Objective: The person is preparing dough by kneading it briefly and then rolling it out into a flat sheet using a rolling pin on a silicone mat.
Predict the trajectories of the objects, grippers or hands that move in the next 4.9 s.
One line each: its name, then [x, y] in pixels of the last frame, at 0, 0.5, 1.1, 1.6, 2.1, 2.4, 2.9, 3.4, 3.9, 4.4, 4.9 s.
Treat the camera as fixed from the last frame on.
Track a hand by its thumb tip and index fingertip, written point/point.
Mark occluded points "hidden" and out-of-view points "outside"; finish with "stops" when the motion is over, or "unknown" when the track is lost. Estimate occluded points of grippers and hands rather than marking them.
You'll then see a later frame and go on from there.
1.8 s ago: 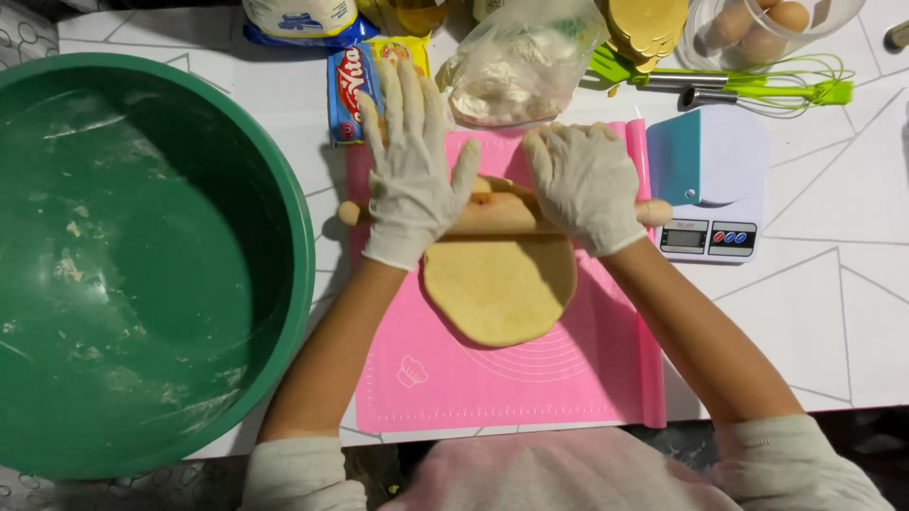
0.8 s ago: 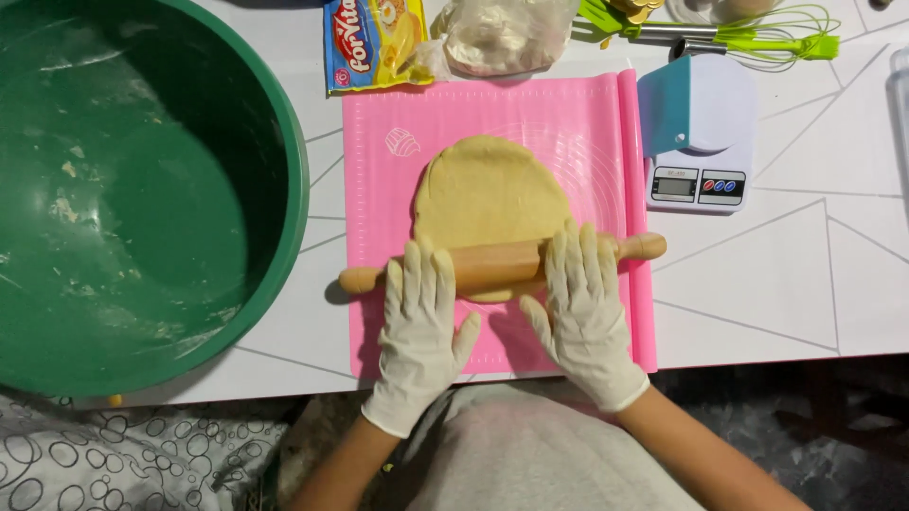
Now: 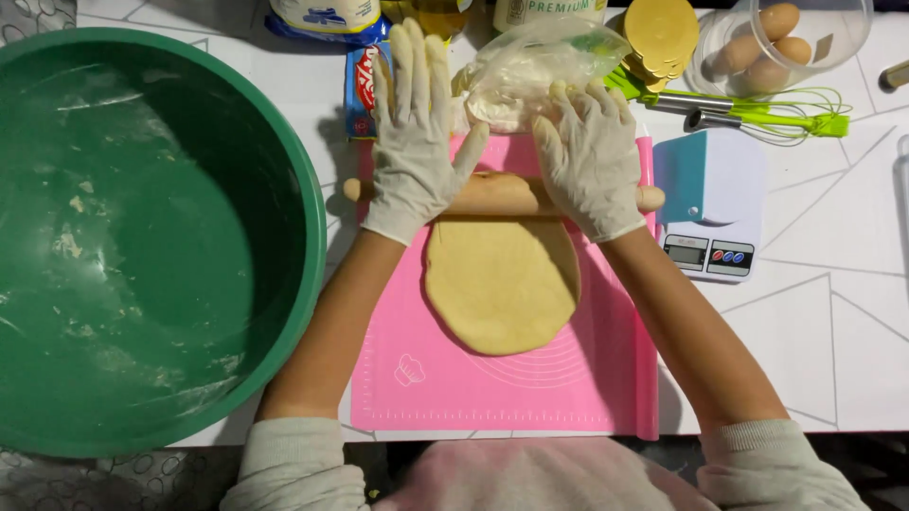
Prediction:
wooden rolling pin: [503, 196] [510, 268] [508, 184] [511, 243] [513, 295] [514, 353] [510, 259] [513, 353] [513, 335] [510, 232] [514, 285]
left hand: [488, 128]/[441, 47] [484, 280]/[453, 213] [483, 116]/[440, 49] [479, 169]/[459, 120] [494, 266]/[459, 204] [496, 372]/[462, 308] [484, 182]/[431, 118] [510, 394]/[464, 306] [499, 356]/[468, 290] [491, 154]/[448, 72] [500, 318]/[468, 248]
right hand: [541, 126]/[561, 104] [528, 283]/[558, 221] [533, 126]/[561, 157] [559, 171]/[565, 162] [523, 273]/[562, 215] [531, 375]/[579, 306] [538, 187]/[576, 132] [522, 385]/[573, 316] [528, 357]/[573, 295] [553, 145]/[556, 139] [526, 306]/[552, 236]

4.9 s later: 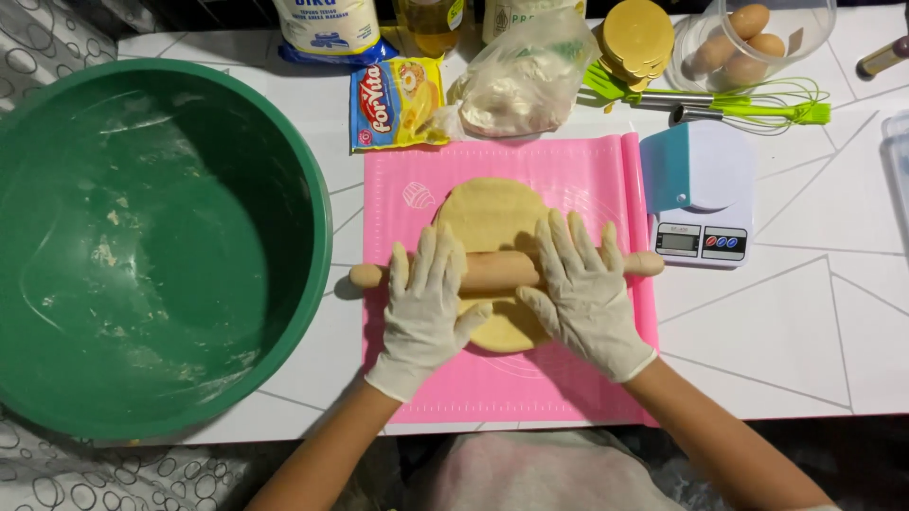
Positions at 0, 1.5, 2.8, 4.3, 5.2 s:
wooden rolling pin: [506, 270] [500, 202] [510, 327] [511, 308] [504, 316]
left hand: [494, 302]/[460, 236] [482, 170]/[441, 108] [498, 351]/[453, 282] [410, 259]/[391, 216] [405, 279]/[392, 234]
right hand: [518, 290]/[538, 222] [517, 154]/[543, 177] [519, 347]/[569, 272] [620, 238]/[623, 204] [632, 276]/[606, 230]

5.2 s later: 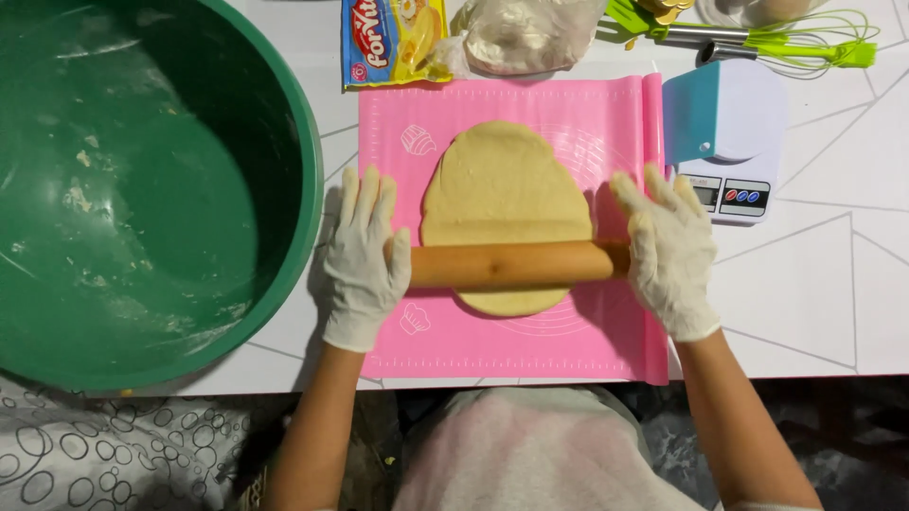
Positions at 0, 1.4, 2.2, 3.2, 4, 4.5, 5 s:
wooden rolling pin: [511, 265] [515, 137] [515, 111] [517, 158] [516, 241] [514, 223] [512, 313]
left hand: [404, 225]/[390, 174] [411, 41]/[397, 36] [419, 34]/outside [447, 113]/[407, 69] [434, 199]/[395, 150] [432, 172]/[400, 129] [445, 334]/[397, 271]
right hand: [653, 224]/[627, 174] [626, 73]/[602, 46] [611, 14]/[636, 59] [594, 134]/[605, 127] [597, 215]/[601, 158] [595, 191]/[599, 140] [585, 337]/[609, 274]

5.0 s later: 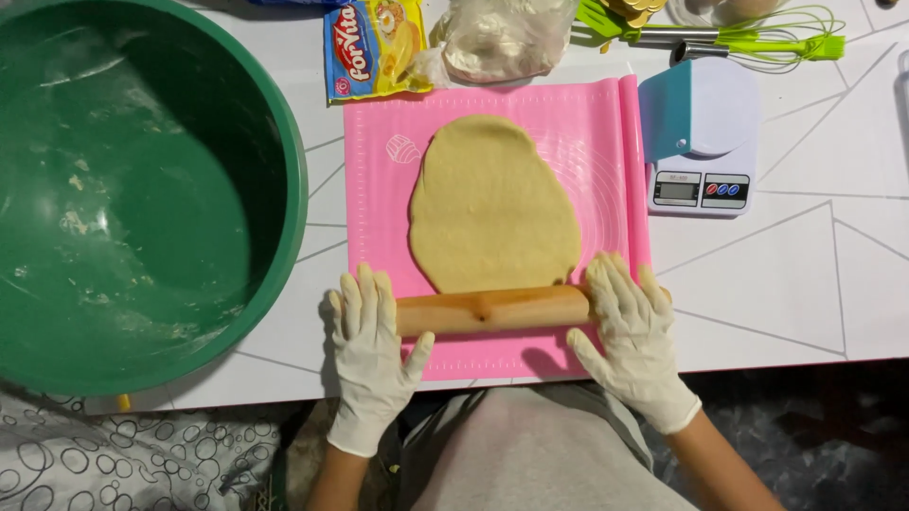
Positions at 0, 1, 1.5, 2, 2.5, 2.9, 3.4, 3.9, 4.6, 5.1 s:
wooden rolling pin: [496, 309] [494, 235] [493, 236] [499, 135] [503, 172] [490, 119] [491, 140] [490, 179] [498, 260] [494, 255]
left hand: [432, 332]/[382, 273] [428, 225]/[372, 151] [427, 227]/[386, 159] [424, 79]/[396, 13] [449, 174]/[426, 135] [437, 50]/outside [417, 73]/[377, 23] [429, 151]/[393, 111] [428, 223]/[385, 173] [430, 219]/[388, 171]
right hand: [570, 330]/[589, 267] [577, 215]/[586, 145] [562, 217]/[566, 171] [600, 56]/[609, 101] [552, 178]/[572, 138] [546, 82]/[546, 72] [577, 61]/[583, 103] [561, 136]/[561, 169] [587, 235]/[566, 207] [561, 242]/[566, 169]

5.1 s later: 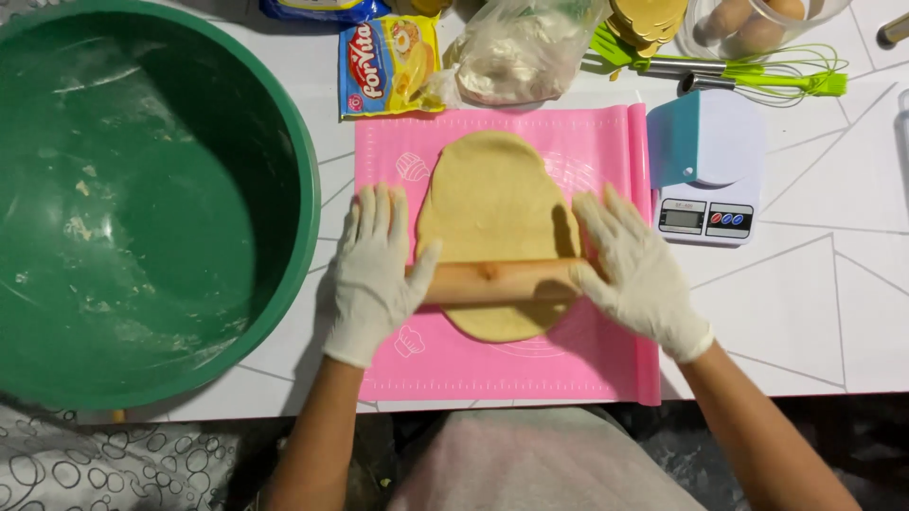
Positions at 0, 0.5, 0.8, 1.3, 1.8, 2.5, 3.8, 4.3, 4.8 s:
wooden rolling pin: [501, 281] [502, 276] [498, 240] [499, 268] [500, 175] [495, 130] [505, 204] [502, 291] [501, 275]
left hand: [439, 242]/[398, 192] [428, 236]/[380, 176] [408, 170]/[375, 127] [430, 268]/[402, 227] [414, 101]/[371, 52] [396, 36]/outside [400, 96]/[374, 68] [434, 242]/[391, 190] [432, 225]/[387, 180]
right hand: [568, 271]/[576, 199] [562, 268]/[589, 190] [577, 189]/[587, 128] [574, 276]/[592, 211] [584, 130]/[583, 80] [569, 85]/[582, 80] [602, 106]/[606, 140] [559, 290]/[578, 215] [553, 272]/[580, 195]

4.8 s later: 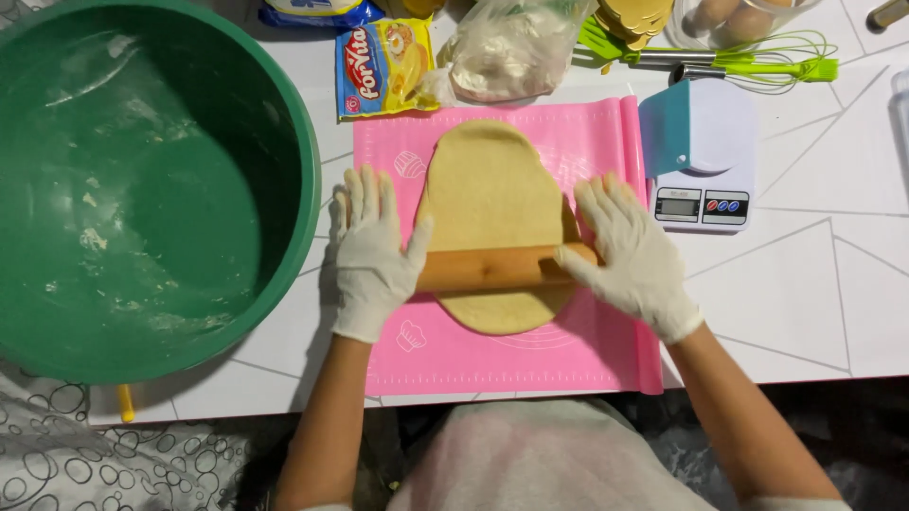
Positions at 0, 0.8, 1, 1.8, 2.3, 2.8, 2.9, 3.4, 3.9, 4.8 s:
wooden rolling pin: [500, 268] [501, 319] [502, 339] [500, 278] [498, 228] [501, 226] [502, 224] [500, 183] [498, 135] [503, 143]
left hand: [430, 221]/[385, 180] [407, 273]/[384, 221] [400, 318]/[381, 271] [406, 246]/[399, 243] [426, 192]/[401, 151] [436, 208]/[438, 170] [445, 211]/[439, 173] [450, 127]/[412, 67] [454, 36]/outside [481, 110]/[446, 60]
right hand: [551, 264]/[574, 187] [574, 317]/[591, 252] [577, 346]/[598, 281] [570, 266]/[576, 222] [571, 211]/[581, 141] [566, 205]/[554, 181] [558, 207]/[549, 175] [530, 145]/[548, 100] [534, 109]/[563, 134] [527, 126]/[539, 97]

